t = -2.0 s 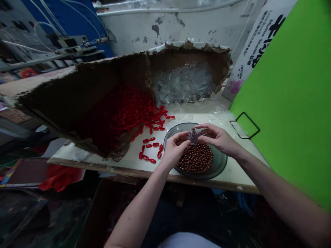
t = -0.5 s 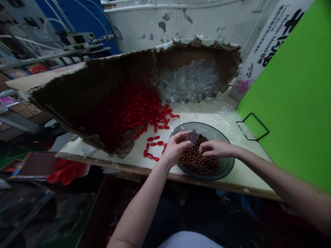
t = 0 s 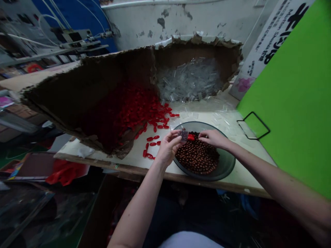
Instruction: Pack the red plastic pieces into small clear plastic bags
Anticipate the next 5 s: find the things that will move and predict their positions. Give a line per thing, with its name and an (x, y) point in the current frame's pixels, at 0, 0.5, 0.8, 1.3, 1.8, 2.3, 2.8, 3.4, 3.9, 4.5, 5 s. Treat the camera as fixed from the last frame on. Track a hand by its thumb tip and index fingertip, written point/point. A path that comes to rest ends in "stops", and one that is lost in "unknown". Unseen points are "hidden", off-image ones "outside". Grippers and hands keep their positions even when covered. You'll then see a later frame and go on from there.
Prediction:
small clear plastic container: (183, 136) (174, 137) (177, 138) (195, 143) (201, 146) (200, 149) (199, 150) (204, 153) (139, 171) hidden hidden
red plastic flip cap: (191, 137) (189, 136) (187, 134) (202, 132) (208, 136) (205, 137) (210, 138) (214, 146) (145, 162) hidden hidden
left hand: (183, 137)/(180, 132) (173, 137)/(170, 134) (177, 139)/(174, 135) (194, 144)/(193, 139) (200, 146)/(200, 142) (200, 147)/(201, 144) (201, 147)/(200, 146) (207, 145)/(200, 154) (138, 160)/(140, 164) (129, 174)/(121, 168) (180, 141)/(180, 131)
right hand: (199, 140)/(198, 141) (190, 141)/(188, 136) (191, 138)/(189, 137) (203, 137)/(197, 135) (205, 140)/(202, 138) (204, 144)/(204, 142) (207, 125)/(202, 130) (203, 135)/(193, 144) (244, 158)/(243, 159) (237, 149)/(239, 146) (192, 145)/(189, 147)

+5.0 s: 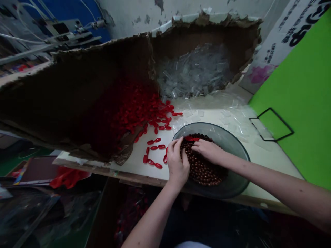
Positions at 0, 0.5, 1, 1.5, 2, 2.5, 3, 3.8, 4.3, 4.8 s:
small clear plastic container: hidden (193, 155) (203, 151) (205, 159) (198, 155) (204, 155) (204, 150) (200, 151) (205, 155) (213, 161)
left hand: (183, 150)/(183, 137) (180, 150)/(181, 137) (206, 160)/(204, 146) (204, 165)/(205, 152) (196, 163)/(203, 150) (203, 165)/(207, 151) (208, 162)/(209, 142) (200, 161)/(204, 145) (206, 167)/(208, 150) (218, 173)/(214, 152)
right hand: (198, 151)/(194, 153) (194, 161)/(192, 156) (205, 158)/(205, 149) (217, 162)/(217, 157) (215, 157)/(208, 148) (219, 154)/(214, 149) (218, 156)/(213, 153) (222, 154)/(216, 150) (222, 158)/(215, 148) (221, 145)/(214, 137)

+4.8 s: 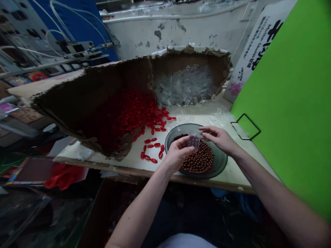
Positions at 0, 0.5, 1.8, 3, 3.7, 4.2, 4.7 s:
small clear plastic container: (194, 143) (182, 139) (192, 145) (196, 154) hidden hidden hidden
red plastic flip cap: hidden hidden (196, 137) (201, 154) (136, 161) hidden hidden
left hand: (196, 149)/(195, 137) (186, 145)/(184, 136) (196, 148)/(198, 144) (198, 145)/(196, 154) (143, 159)/(139, 164) unknown

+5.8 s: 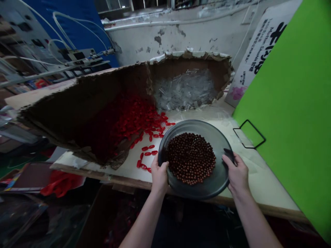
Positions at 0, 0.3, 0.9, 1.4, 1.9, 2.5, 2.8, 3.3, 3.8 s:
gray bowl of brown beads: (195, 159) (192, 149) (187, 161) (189, 163) (198, 164) (191, 161) stops
small clear plastic container: hidden hidden hidden (213, 153) (201, 155) (188, 158) (189, 152) stops
left hand: (168, 163)/(165, 150) (165, 155)/(164, 146) (163, 165)/(161, 153) (166, 164)/(165, 154) (173, 165)/(172, 150) (166, 160)/(165, 153) (177, 160)/(173, 145) (185, 164)/(188, 151) (189, 150)/(188, 149)
right hand: (223, 155)/(225, 151) (219, 149)/(222, 145) (229, 152)/(227, 147) (211, 156)/(210, 149) (202, 166)/(199, 169) (189, 164)/(190, 158) (191, 158)/(192, 150) (191, 156)/(191, 144) (198, 154)/(198, 144)

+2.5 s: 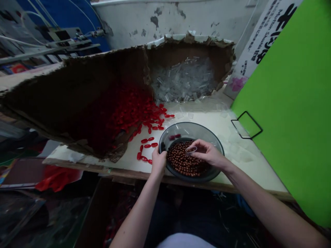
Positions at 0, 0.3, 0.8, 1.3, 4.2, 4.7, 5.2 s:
small clear plastic container: (191, 149) (193, 143) (192, 141) (192, 142) (161, 142) (159, 142) (167, 138)
bunch of red plastic caps: hidden hidden hidden hidden (127, 115) (184, 134) (182, 135)
left hand: (167, 152)/(166, 145) (180, 152)/(176, 136) (190, 154)/(192, 142) (194, 141)/(192, 140) (158, 144)/(163, 142) (159, 142)/(158, 140) (169, 140)/(167, 137)
right hand: (192, 154)/(192, 149) (194, 148)/(195, 141) (196, 147)/(195, 135) (202, 144)/(201, 134) (130, 114)/(126, 111) (188, 140)/(182, 136) (200, 134)/(195, 134)

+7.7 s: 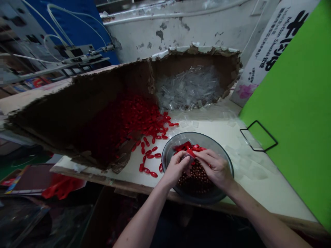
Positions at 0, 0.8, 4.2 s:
gray bowl of brown beads: (197, 167) (197, 167) (205, 166)
small clear plastic container: (189, 161) (203, 176) hidden
red plastic flip cap: (191, 153) (211, 174) hidden
left hand: (190, 157)/(191, 158) (207, 172)/(204, 178) (178, 163)/(175, 147)
right hand: (199, 158)/(191, 152) (210, 129)/(190, 135) (204, 182)/(196, 180)

